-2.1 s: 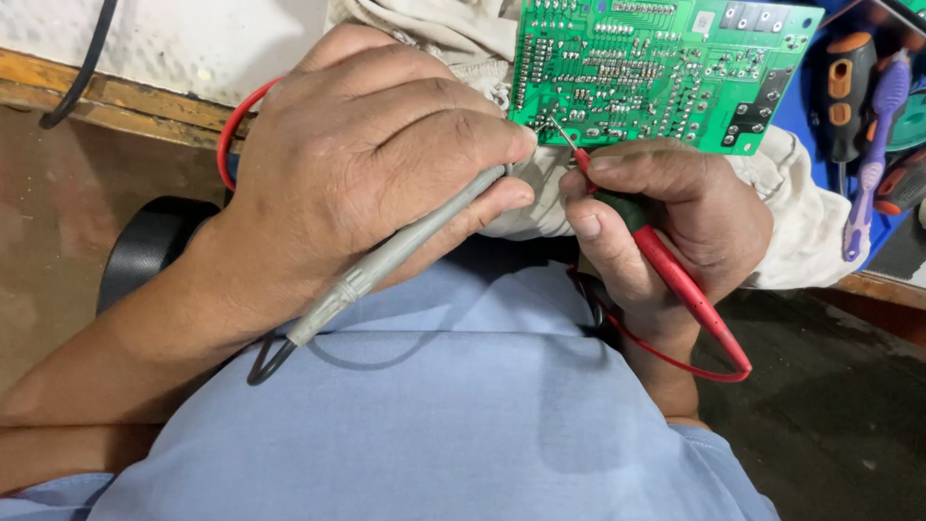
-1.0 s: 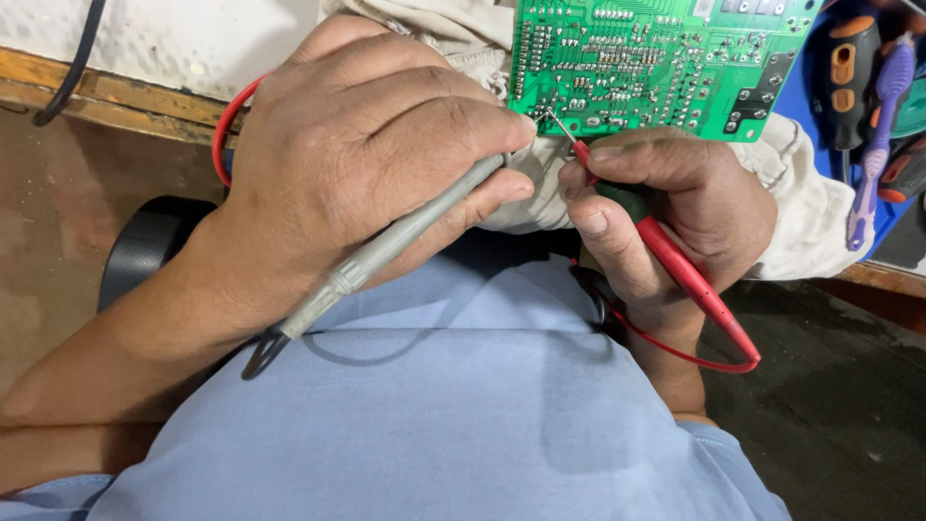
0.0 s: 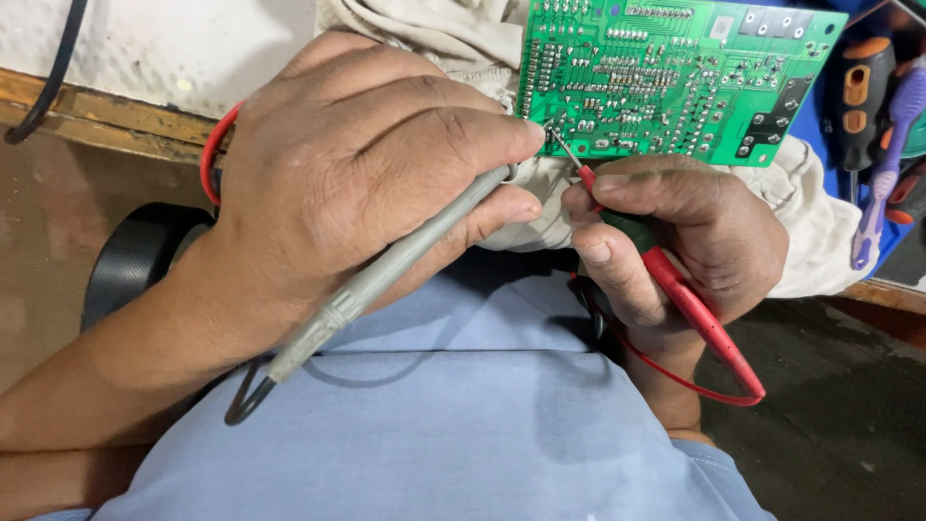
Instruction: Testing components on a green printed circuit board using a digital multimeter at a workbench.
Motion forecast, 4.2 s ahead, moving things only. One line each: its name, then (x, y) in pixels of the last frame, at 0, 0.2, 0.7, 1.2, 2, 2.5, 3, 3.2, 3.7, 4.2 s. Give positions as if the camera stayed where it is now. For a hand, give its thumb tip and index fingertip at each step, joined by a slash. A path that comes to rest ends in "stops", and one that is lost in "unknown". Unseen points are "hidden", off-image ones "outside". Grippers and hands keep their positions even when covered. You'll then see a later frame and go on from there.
green printed circuit board: (671, 80) (678, 81) (678, 81) (681, 81) (679, 81) (685, 78) (688, 81) (686, 83) (689, 89) (683, 99)
red multimeter probe: (667, 275) (670, 276) (665, 277) (666, 275) (670, 274) (667, 271) (681, 284) (680, 287) (677, 297) (669, 299)
grey multimeter probe: (391, 263) (378, 268) (381, 275) (384, 284) (386, 282) (385, 283) (378, 286) (376, 283) (377, 271) (376, 279)
left hand: (550, 191)/(525, 136) (543, 188)/(516, 144) (543, 189)/(518, 151) (543, 188)/(521, 153) (543, 186)/(522, 151) (542, 185)/(522, 151) (548, 195)/(520, 155) (546, 200)/(518, 154) (547, 200)/(527, 137) (552, 203)/(537, 146)
right hand: (591, 226)/(622, 187) (593, 225)/(623, 190) (589, 237)/(611, 189) (583, 244)/(621, 187) (586, 247)/(625, 187) (578, 249)/(618, 187) (597, 262)/(632, 200) (594, 264)/(629, 203) (597, 245)/(638, 205) (584, 268)/(618, 200)

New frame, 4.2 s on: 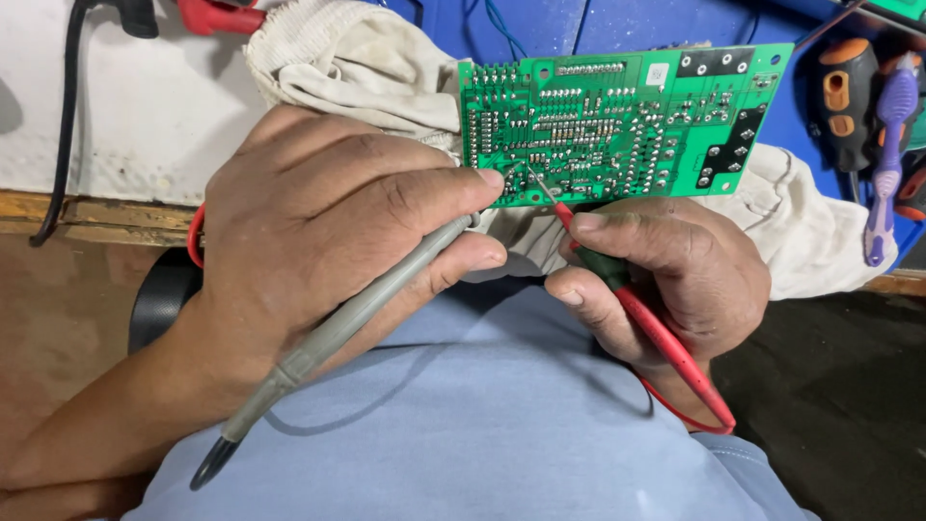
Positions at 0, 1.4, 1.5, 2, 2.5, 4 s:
red multimeter probe: (639, 311) (650, 314) (654, 312) (656, 317) (661, 317) (683, 317)
left hand: (510, 231)/(485, 183) (507, 216)/(485, 181) (508, 211)/(486, 177) (499, 214)/(486, 179) stops
right hand: (558, 285)/(581, 219) (593, 263)/(602, 221) (588, 251)/(600, 253) (590, 250)/(612, 276) (601, 261)/(599, 228) (629, 254)/(655, 226)

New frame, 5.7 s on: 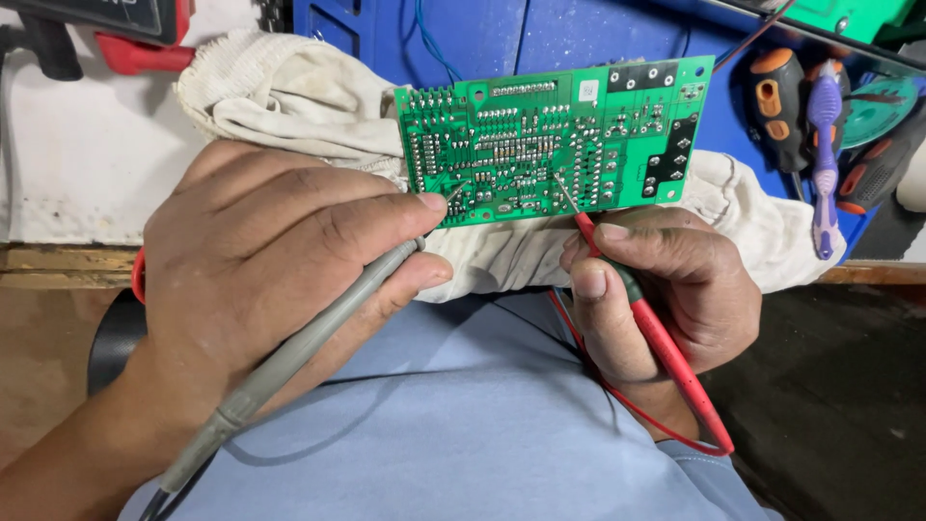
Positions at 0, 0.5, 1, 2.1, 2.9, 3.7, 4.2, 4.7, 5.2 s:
green printed circuit board: (553, 146) (550, 148) (551, 155) (567, 159) (561, 156) (551, 161) (551, 158) stops
red multimeter probe: (647, 318) (728, 322) (738, 304) (743, 277) (727, 263) (719, 266) (716, 262) stops
left hand: (453, 241)/(431, 210) (449, 254)/(430, 219) (451, 256)/(430, 227) (454, 244)/(439, 222) (467, 242)/(438, 223) (474, 259)/(441, 225) (472, 256)/(439, 226) (465, 243)/(438, 225) (463, 243)/(439, 228)
right hand: (591, 266)/(616, 239) (670, 265)/(715, 225) (691, 238)/(742, 203) (654, 218)/(671, 184) (627, 215)/(640, 179) (629, 217)/(638, 179) (621, 213)/(632, 176) (622, 207)/(630, 175) (617, 212)/(625, 179)

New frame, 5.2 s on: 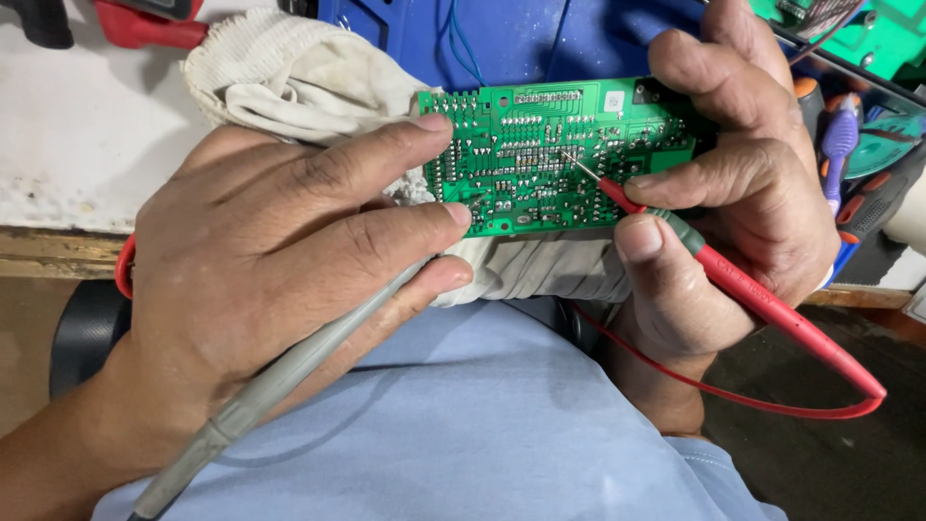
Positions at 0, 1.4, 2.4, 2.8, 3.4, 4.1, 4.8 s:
red multimeter probe: (729, 275) (772, 278) (690, 353) (650, 370) (616, 352) (613, 348) (623, 346)
grey multimeter probe: (282, 376) (273, 377) (273, 365) (287, 370) (299, 368) (298, 368) (291, 371)
right hand: (638, 224)/(643, 189) (682, 217)/(692, 184) (624, 308)/(622, 269) (600, 342)/(667, 334) (576, 308)/(586, 280) (570, 303)/(579, 284) (583, 307)/(598, 286)

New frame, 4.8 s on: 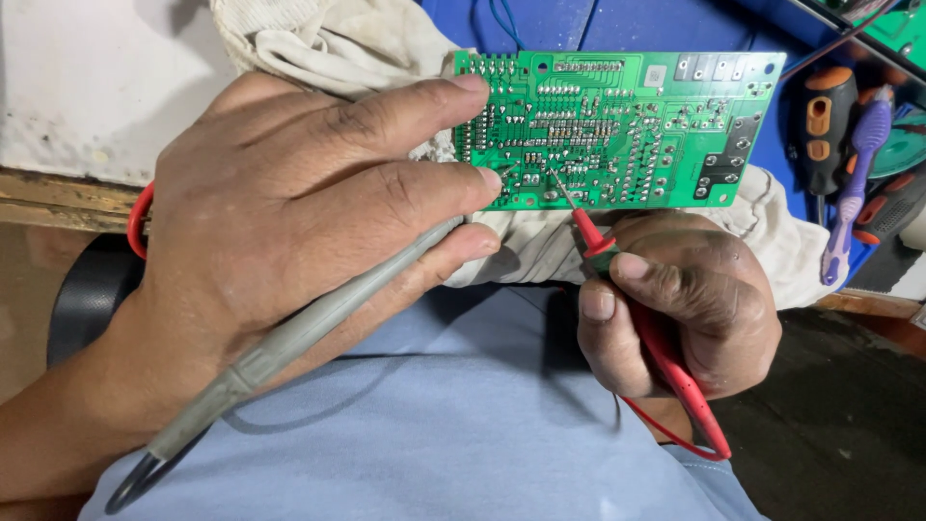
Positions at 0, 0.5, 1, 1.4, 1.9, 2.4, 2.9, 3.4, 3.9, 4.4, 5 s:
red multimeter probe: (647, 327) (648, 328) (644, 326) (636, 324) (642, 328) (650, 327) (657, 334) (659, 335) (658, 334) (663, 333) (671, 332)
grey multimeter probe: (304, 327) (305, 328) (306, 326) (304, 326) (302, 327) (299, 326) (298, 325) (297, 325) (292, 323) (289, 325) (282, 325)
right hand: (604, 288)/(628, 260) (603, 286)/(624, 259) (599, 285)/(621, 260) (590, 280)/(614, 259) (597, 285)/(618, 261) (604, 287)/(629, 257) (609, 296)/(627, 262) (610, 295)/(632, 263) (611, 296)/(632, 262) (614, 294)/(633, 264) (632, 286)/(658, 267)

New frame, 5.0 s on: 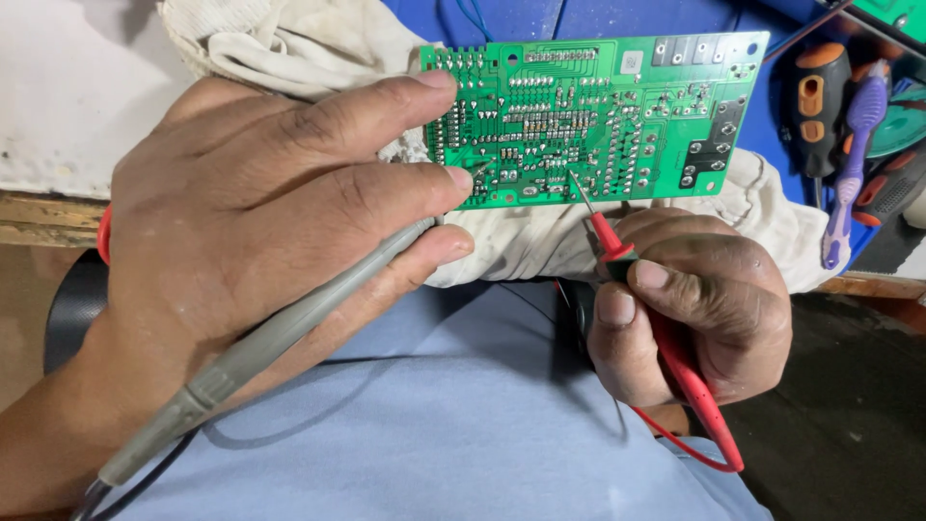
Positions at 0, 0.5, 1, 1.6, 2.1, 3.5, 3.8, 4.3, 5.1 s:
red multimeter probe: (666, 334) (672, 334) (674, 333) (676, 330) (678, 328) (682, 324) (686, 321) (688, 320) (688, 312)
grey multimeter probe: (266, 339) (265, 339) (263, 345) (262, 348) (261, 353) (254, 359) stops
left hand: (470, 203)/(447, 195) (472, 202)/(446, 197) (473, 206)/(447, 200) (471, 213)/(443, 202) (468, 215)/(445, 202) (469, 217)/(440, 202) (471, 217)/(441, 202) (470, 228)/(442, 204) (474, 227)/(440, 204)
right hand: (627, 287)/(651, 268) (635, 287)/(665, 270) (636, 284)/(665, 271) (636, 282)/(663, 261) (637, 278)/(667, 258) (643, 275)/(670, 257) (644, 274)/(678, 261) (649, 272)/(683, 259) (650, 259)/(689, 244)

